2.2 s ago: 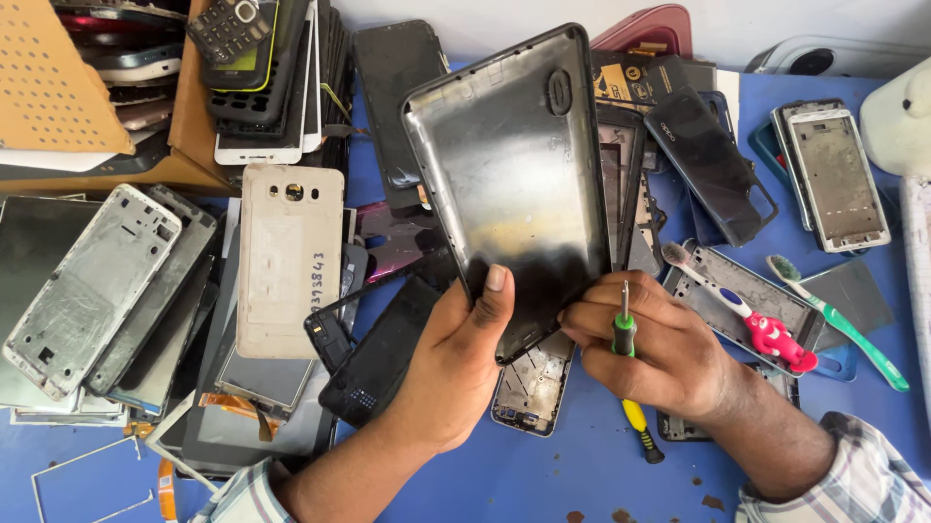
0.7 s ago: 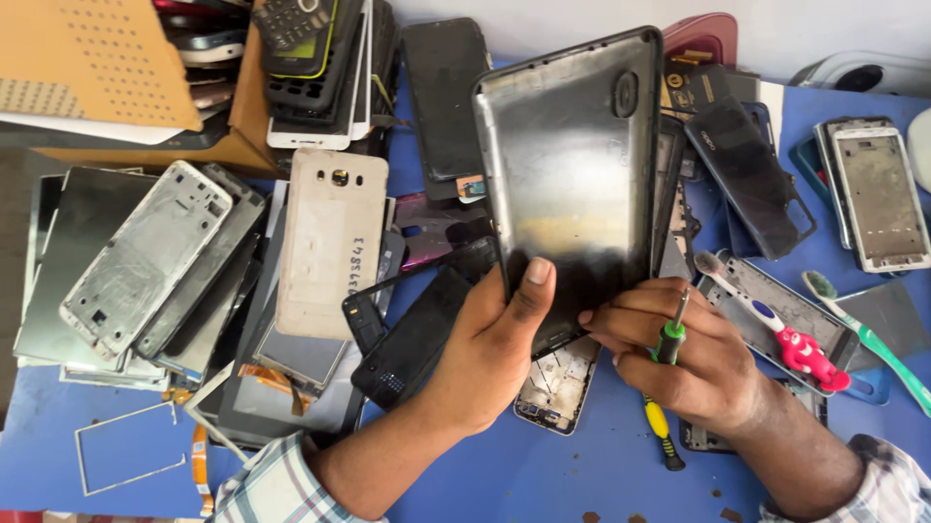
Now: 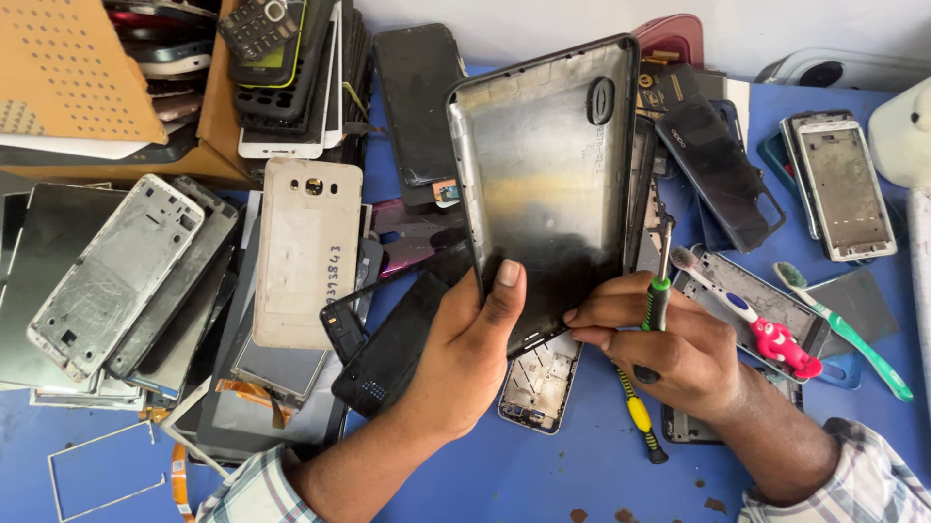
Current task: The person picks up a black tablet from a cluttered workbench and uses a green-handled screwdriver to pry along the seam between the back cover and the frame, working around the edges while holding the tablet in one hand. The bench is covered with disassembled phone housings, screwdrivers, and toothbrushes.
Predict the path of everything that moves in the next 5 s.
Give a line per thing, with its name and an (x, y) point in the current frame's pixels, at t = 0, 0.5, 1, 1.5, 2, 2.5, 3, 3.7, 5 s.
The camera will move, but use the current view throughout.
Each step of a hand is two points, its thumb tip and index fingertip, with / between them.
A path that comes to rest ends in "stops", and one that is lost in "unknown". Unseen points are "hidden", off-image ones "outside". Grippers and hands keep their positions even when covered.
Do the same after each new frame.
black tablet back cover: (545, 192) (553, 196) (530, 189) (505, 165) (520, 174) (526, 172) (520, 169) (502, 163) (458, 148)
green-handled screwdriver: (658, 302) (632, 311) (696, 300) (656, 365) (653, 366) (652, 361) (659, 355) (671, 373) (670, 287)
left hand: (513, 265)/(511, 314) (514, 272)/(518, 311) (508, 272)/(509, 314) (494, 270)/(510, 300) (505, 277)/(507, 321) (506, 279)/(511, 323) (506, 278)/(508, 319) (494, 268)/(504, 301) (469, 244)/(485, 276)
right hand: (575, 337)/(615, 340) (583, 357)/(605, 346) (603, 320)/(639, 323) (757, 446)/(619, 335) (727, 441)/(606, 333) (724, 436)/(616, 332) (731, 423)/(625, 327) (660, 381)/(626, 333) (582, 318)/(618, 313)

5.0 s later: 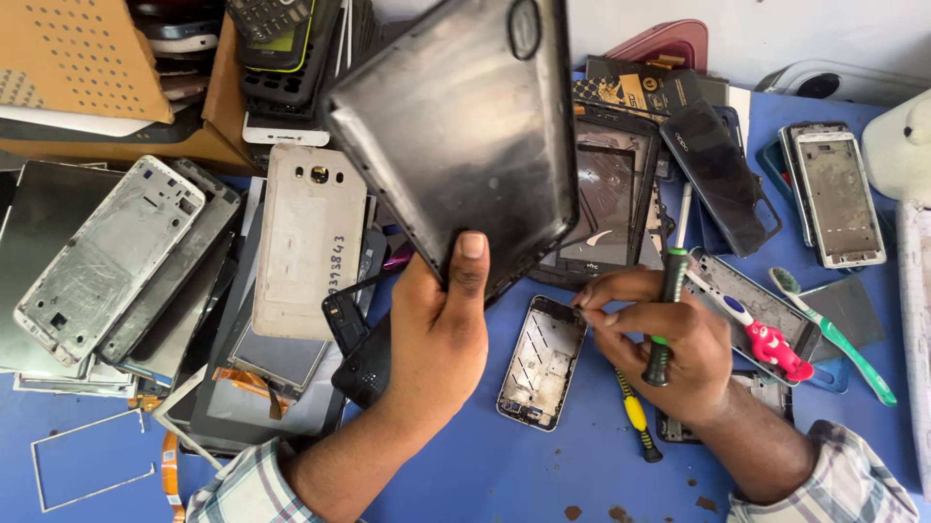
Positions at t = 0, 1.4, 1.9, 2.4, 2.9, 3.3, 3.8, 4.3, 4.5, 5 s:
black tablet back cover: (465, 142) (570, 185) (553, 179) (544, 179) (548, 182) (553, 184) (567, 191) (568, 190) (571, 193) (556, 179)
green-handled screwdriver: (671, 288) (640, 300) (639, 315) (650, 316) (644, 317) (645, 321) (647, 313) (650, 315) (642, 319) (703, 310)
left hand: (474, 238)/(487, 272) (532, 269)/(550, 273) (525, 261)/(542, 276) (525, 265)/(529, 300) (528, 266)/(530, 303) (530, 265)/(532, 301) (536, 269)/(538, 297) (537, 265)/(535, 296) (538, 269)/(539, 300) (526, 260)/(523, 299)
right hand: (582, 317)/(618, 313) (571, 319)/(595, 325) (572, 324)/(594, 329) (567, 326)/(601, 332) (570, 333)/(603, 333) (576, 344)/(604, 338) (587, 348)/(611, 339) (572, 335)/(605, 339) (564, 346)/(603, 343) (621, 346)/(639, 316)

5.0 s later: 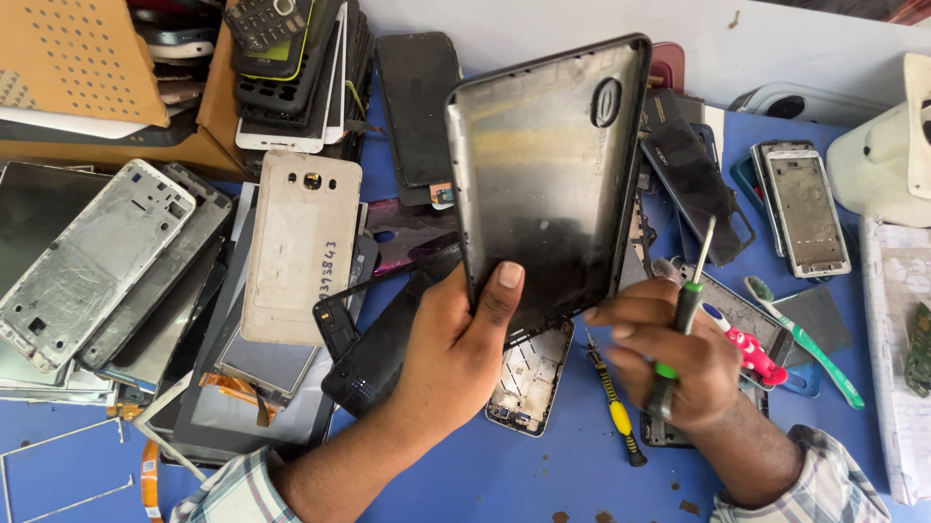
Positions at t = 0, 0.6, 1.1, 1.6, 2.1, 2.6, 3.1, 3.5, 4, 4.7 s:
black tablet back cover: (544, 189) (530, 173) (538, 175) (542, 178) (543, 179) (541, 180) (537, 176) stops
green-handled screwdriver: (684, 315) (648, 374) (652, 368) (655, 372) (654, 367) (651, 370) (647, 372) (645, 369) (641, 376) (646, 370)
left hand: (514, 267)/(511, 305) (502, 261)/(521, 271) (507, 262)/(518, 283) (508, 265)/(521, 280) (510, 265)/(524, 272) (510, 266)/(523, 277) (510, 265)/(519, 278) (508, 266)/(512, 293) (506, 264)/(514, 287) (507, 266)/(516, 283)
right hand: (606, 350)/(624, 321) (673, 403)/(625, 334) (670, 387)/(628, 328) (678, 397)/(632, 331) (670, 389)/(631, 327) (665, 388)/(627, 330) (646, 386)/(628, 331) (646, 391)/(624, 329) (641, 404)/(614, 334) (644, 385)/(622, 331)

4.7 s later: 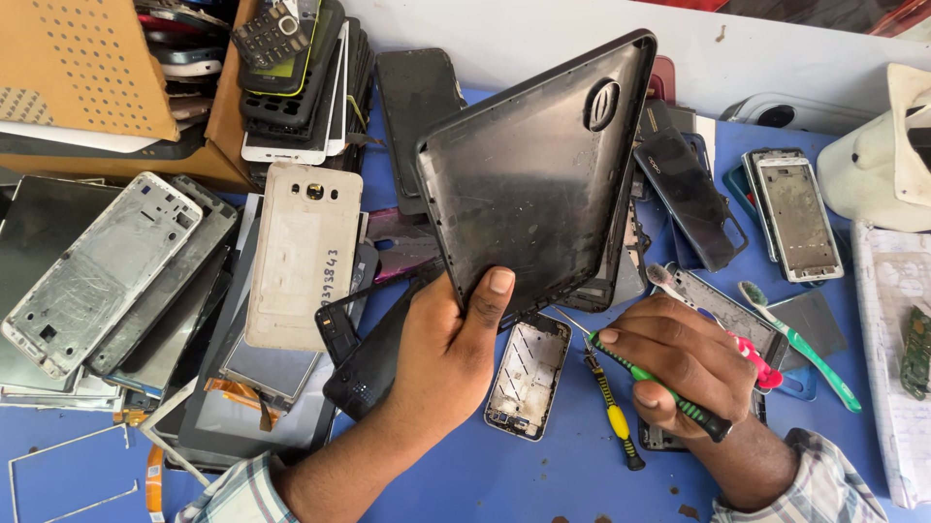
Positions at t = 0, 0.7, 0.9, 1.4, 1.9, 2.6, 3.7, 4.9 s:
right hand: (640, 390)/(619, 336) (635, 390)/(621, 334) (641, 390)/(624, 333) (645, 398)/(622, 335) (646, 398)/(624, 339) (647, 389)/(623, 335) (656, 408)/(626, 340) (638, 391)/(618, 331)

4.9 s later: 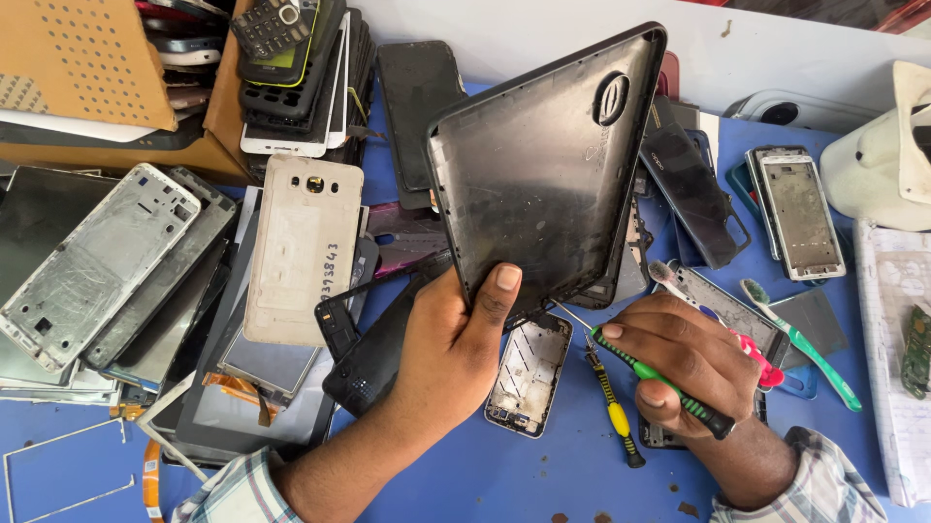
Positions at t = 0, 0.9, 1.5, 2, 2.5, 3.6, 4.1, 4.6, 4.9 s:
black tablet back cover: (540, 177) (540, 174) (542, 175) (543, 179) (539, 173) (537, 167) (541, 167) (480, 155) (440, 149)
green-handled screwdriver: (643, 370) (640, 373) (644, 383) (637, 383) (654, 382) (617, 354) (624, 358) (595, 348) (602, 318)
left hand: (512, 270)/(520, 293) (512, 269)/(516, 301) (514, 269)/(519, 296) (515, 273)/(524, 293) (513, 271)/(519, 291) (505, 263)/(519, 279) (508, 265)/(518, 283) (476, 251)/(482, 288) (448, 247)/(447, 305)
right hand: (642, 387)/(621, 328) (643, 405)/(616, 334) (651, 419)/(620, 340) (639, 412)/(613, 342) (675, 420)/(635, 343) (587, 340)/(592, 341) (596, 342)/(596, 343) (560, 384)/(570, 328) (578, 352)/(552, 324)

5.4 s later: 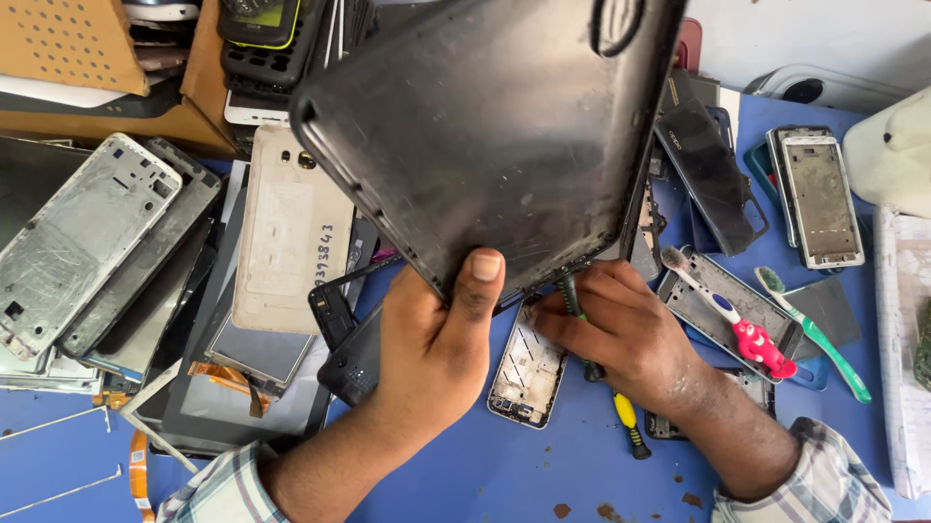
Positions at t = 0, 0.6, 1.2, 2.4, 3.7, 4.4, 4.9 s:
black tablet back cover: (495, 138) (579, 188) (543, 153) (564, 158) (604, 182) (592, 173) (588, 168)
green-handled screwdriver: (575, 309) (610, 284) (690, 256) (715, 254) (673, 294) (654, 292) (656, 300)
left hand: (489, 257)/(483, 310) (510, 287)/(514, 274) (504, 262)/(499, 293) (517, 263)/(521, 265) (543, 269)/(546, 268) (536, 259)/(535, 268) (537, 260)/(538, 273)
right hand: (557, 341)/(538, 316) (559, 325)/(572, 319) (617, 296)/(652, 284) (626, 289)/(673, 277) (580, 310)/(626, 313) (572, 308)/(606, 315) (568, 313)/(604, 321)

